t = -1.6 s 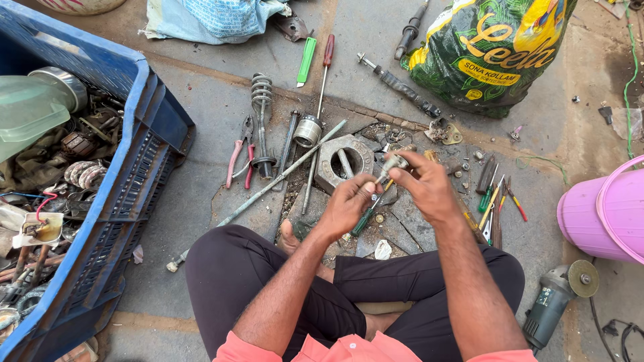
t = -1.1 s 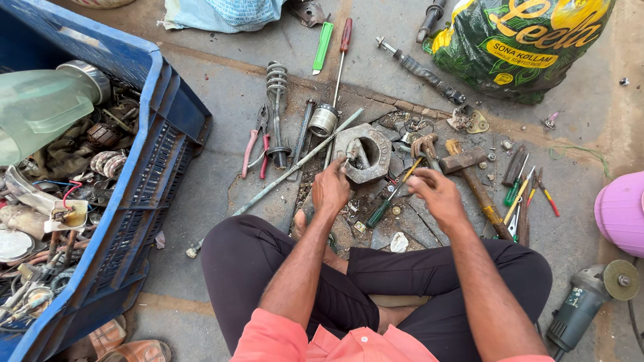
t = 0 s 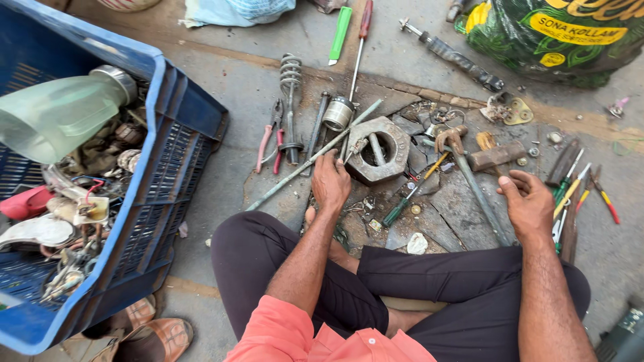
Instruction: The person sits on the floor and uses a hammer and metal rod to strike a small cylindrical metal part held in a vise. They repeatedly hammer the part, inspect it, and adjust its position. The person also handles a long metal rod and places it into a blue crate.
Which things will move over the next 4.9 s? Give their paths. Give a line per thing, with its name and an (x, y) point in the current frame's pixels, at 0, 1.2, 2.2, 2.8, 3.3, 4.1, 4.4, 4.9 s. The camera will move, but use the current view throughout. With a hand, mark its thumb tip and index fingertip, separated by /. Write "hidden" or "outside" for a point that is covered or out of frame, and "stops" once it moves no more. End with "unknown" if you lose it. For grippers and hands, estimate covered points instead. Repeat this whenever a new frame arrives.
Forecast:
wooden-handled club hammer: (501, 169) (501, 169) (501, 169) (507, 177) (513, 168) (489, 154) (441, 156) (445, 149)
dark steel chisel: (316, 133) (290, 111) (329, 127) (333, 132) (345, 130) (359, 136) stops
left hand: (339, 160)/(334, 149) (297, 115)/(289, 114) (345, 135)/(333, 122) (349, 141)/(340, 126) (356, 142)/(352, 132) (364, 142)/(369, 130) (366, 150)/(363, 126) (368, 147)/(362, 131)
right hand: (502, 181)/(510, 174) (499, 187)/(510, 179) (501, 187)/(512, 179) (504, 192)/(538, 181) (525, 202)/(539, 182) (494, 194)/(474, 188) (446, 210)/(426, 194) (456, 201)/(433, 193)

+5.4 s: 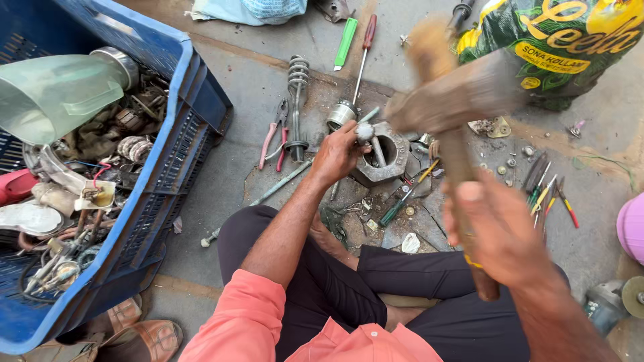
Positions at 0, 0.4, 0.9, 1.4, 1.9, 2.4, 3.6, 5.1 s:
wooden-handled club hammer: (453, 146) (407, 163) (478, 142) (469, 177) (452, 145) (433, 137) (468, 209) (468, 209)
dark steel chisel: (362, 137) (350, 128) (336, 119) (341, 116) (360, 128) (344, 117) (342, 133) (311, 153)
small metal valve body: (358, 146) (358, 146) (358, 146) hidden hidden hidden (393, 159) (394, 164)
left hand: (366, 148)/(365, 134) (363, 150)/(374, 130) (349, 134)/(344, 125) (352, 129)/(343, 115) (365, 141)/(363, 121) (354, 133)/(349, 120) (347, 126)/(346, 128) (388, 166)/(404, 154)
right hand: (470, 189)/(446, 196) (418, 188)/(428, 201) (483, 171)/(477, 179) (481, 198)/(502, 200) (463, 167)/(451, 177) (447, 155)/(429, 172) (400, 188)/(390, 189) (395, 194)/(390, 197)

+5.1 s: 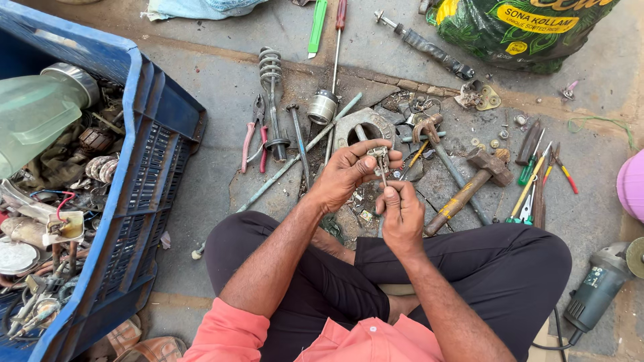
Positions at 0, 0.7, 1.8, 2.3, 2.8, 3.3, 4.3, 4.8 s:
small metal valve body: (379, 156) (376, 159) (370, 157) (370, 190) hidden hidden hidden hidden
thin brass valve stem: (383, 176) (394, 172) (395, 181) (406, 201) (426, 277) (452, 311) (476, 307) (454, 302)
left hand: (373, 159)/(390, 143) (376, 168)/(388, 145) (365, 150)/(381, 140) (391, 205)/(392, 180) (429, 300)/(430, 270) (439, 319)/(432, 300) (423, 298)/(421, 277) (449, 295)/(452, 280)
right hand: (386, 186)/(381, 189) (397, 190)/(384, 189) (396, 198)/(403, 193) (412, 216)/(420, 212) (448, 297)/(447, 285) (484, 338)/(500, 333) outside/(553, 352) outside/(497, 360)

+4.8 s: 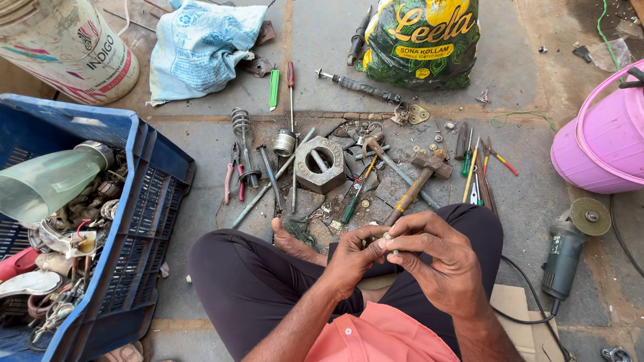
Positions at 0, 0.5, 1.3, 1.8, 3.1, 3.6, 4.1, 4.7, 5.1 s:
small metal valve body: hidden (374, 231) (350, 227) (365, 226) (365, 221) (367, 222) (442, 233) outside outside
thin brass valve stem: (388, 241) hidden hidden (464, 167) stops
left hand: (388, 240)/(395, 234) (379, 238)/(381, 226) (348, 235)/(349, 218) (358, 231)/(364, 217) (355, 223)/(374, 213) (364, 231)/(371, 213) (348, 222)/(354, 205) (332, 214)/(340, 208) (339, 215)/(344, 209)
right hand: (390, 255)/(387, 242) (399, 230)/(404, 223) (442, 189)/(444, 185) (360, 247)/(371, 206) (362, 236)/(370, 199) (364, 235)/(377, 203) (445, 241)/(442, 217) outside outside

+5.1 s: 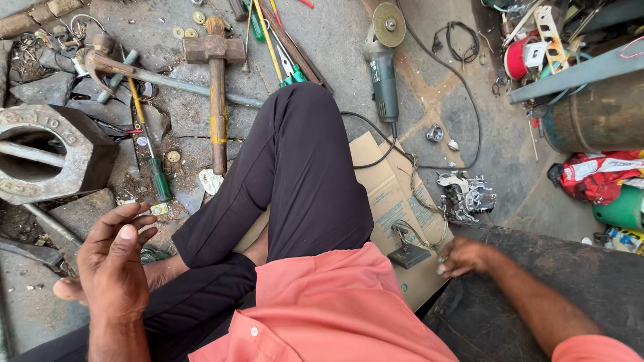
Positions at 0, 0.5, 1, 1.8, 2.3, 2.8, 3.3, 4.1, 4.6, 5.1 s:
small metal valve body: (444, 263) (419, 261) (438, 239) hidden hidden hidden hidden hidden (440, 246) hidden
left hand: (129, 228)/(132, 207) (124, 229)/(125, 208) (119, 227)/(121, 209) (116, 221)/(114, 209) (109, 223)/(109, 212) (111, 222)/(110, 211) (112, 219)/(110, 210) (108, 218)/(106, 208) (95, 214)/(95, 204) outside
right hand: (440, 268)/(439, 260) (413, 260)/(408, 254) (438, 242)/(434, 239) (498, 198)/(502, 188) (458, 220)/(479, 212) (463, 217)/(482, 204) (450, 222)/(467, 209) (445, 251)/(448, 237) (449, 225)/(451, 214) (280, 174)/(277, 162)

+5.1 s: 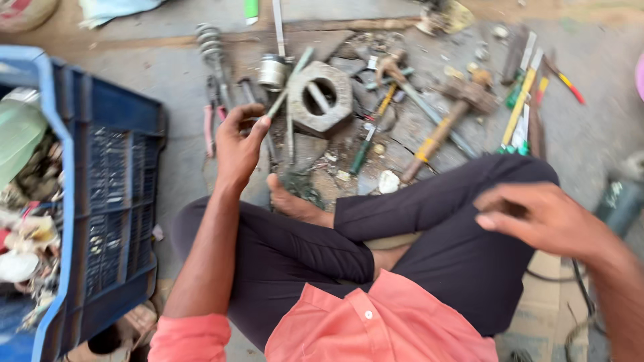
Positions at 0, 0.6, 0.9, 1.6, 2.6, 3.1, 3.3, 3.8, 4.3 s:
left hand: (266, 120)/(261, 110) (238, 108)/(230, 112) (249, 104)/(236, 108) (252, 105)/(240, 105) (250, 110)/(238, 111) (250, 105)/(237, 106) (233, 102)/(230, 101) (217, 105)/(216, 101) (209, 111)/(211, 104)
right hand: (483, 219)/(484, 208) (414, 129)/(417, 124) (408, 122)/(412, 118) (397, 137)/(403, 129) (392, 142)/(398, 134) (389, 143)/(396, 134) (389, 144)/(395, 136) (389, 148)/(395, 137) (392, 143)/(397, 132)

